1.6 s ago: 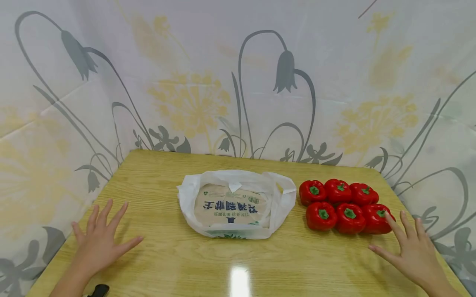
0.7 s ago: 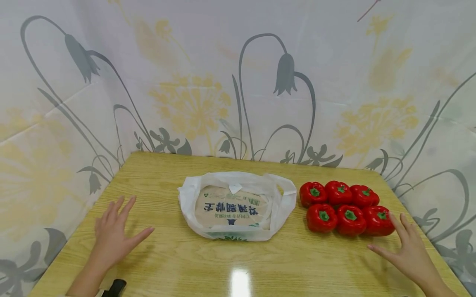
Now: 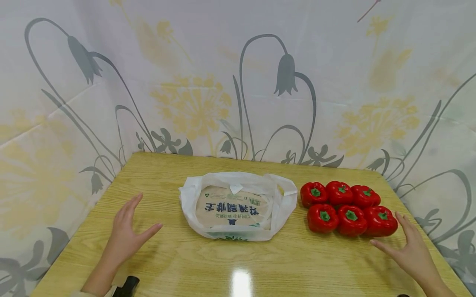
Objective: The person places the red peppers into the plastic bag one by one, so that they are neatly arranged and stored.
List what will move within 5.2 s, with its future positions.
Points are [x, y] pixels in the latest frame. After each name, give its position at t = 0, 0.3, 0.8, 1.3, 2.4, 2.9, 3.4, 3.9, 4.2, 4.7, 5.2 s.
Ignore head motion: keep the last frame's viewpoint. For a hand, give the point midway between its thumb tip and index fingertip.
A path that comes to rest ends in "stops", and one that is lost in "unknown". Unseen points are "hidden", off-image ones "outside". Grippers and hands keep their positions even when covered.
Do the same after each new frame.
red bell pepper: [380, 221] [380, 221] [380, 221] [380, 221] [381, 221] [381, 221] [384, 220] [388, 218] [390, 216] [389, 212] [388, 209]
left hand: [155, 207] [158, 206] [164, 208] [168, 206] [186, 205] [190, 204] stops
right hand: [386, 224] [386, 222] [385, 220] [383, 218] [381, 216] [381, 216] [386, 217] [392, 214] [393, 212] [392, 209] [391, 206]

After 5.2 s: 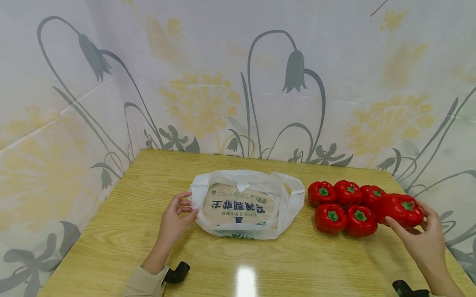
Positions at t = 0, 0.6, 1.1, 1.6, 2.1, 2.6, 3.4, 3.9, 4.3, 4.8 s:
red bell pepper: [399, 210] [391, 207] [384, 204] [376, 203] [364, 200] [351, 196] [331, 191] [321, 189] [312, 189] [301, 188]
right hand: [402, 207] [394, 203] [386, 201] [378, 199] [366, 197] [353, 192] [335, 187] [324, 186] [315, 186] [305, 185]

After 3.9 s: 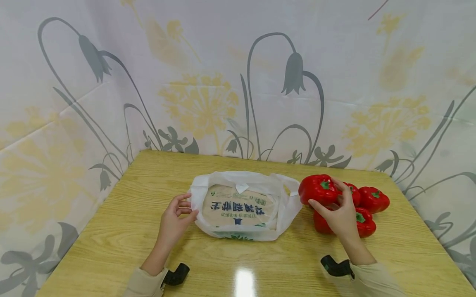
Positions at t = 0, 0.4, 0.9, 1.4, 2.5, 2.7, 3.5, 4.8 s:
red bell pepper: [320, 191] [311, 191] [300, 189] [292, 189] [268, 188] [264, 188] [250, 184] [229, 180]
right hand: [323, 188] [314, 187] [304, 186] [295, 186] [271, 185] [266, 186] [255, 182] [235, 178]

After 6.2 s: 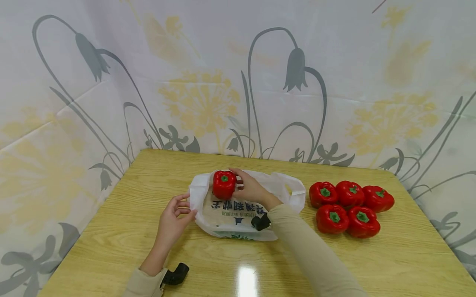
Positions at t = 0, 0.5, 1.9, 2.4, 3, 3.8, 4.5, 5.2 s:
right hand: [232, 180] [239, 176] [266, 191] [284, 194] [297, 198] [322, 205] [340, 207] [355, 210]

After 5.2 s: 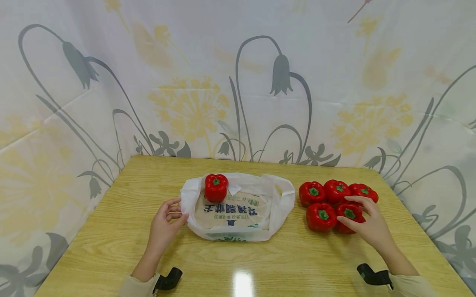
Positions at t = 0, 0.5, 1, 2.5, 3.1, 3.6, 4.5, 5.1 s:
red bell pepper: [350, 216] [350, 216] [350, 216] [353, 215] [357, 211] [357, 207] [342, 201] [327, 197]
right hand: [341, 207] [348, 213] [351, 215] [355, 213] [361, 208] [361, 204] [346, 197] [332, 193]

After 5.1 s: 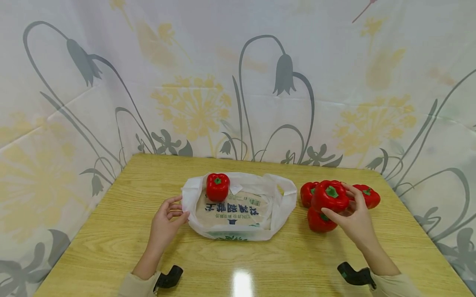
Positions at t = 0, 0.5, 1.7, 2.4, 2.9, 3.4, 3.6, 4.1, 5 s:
red bell pepper: [330, 197] [320, 195] [293, 191] [275, 188] [266, 185] [258, 178] [254, 178] [246, 175] [241, 185]
right hand: [334, 194] [324, 192] [297, 189] [278, 186] [269, 182] [261, 176] [257, 175] [249, 173] [243, 182]

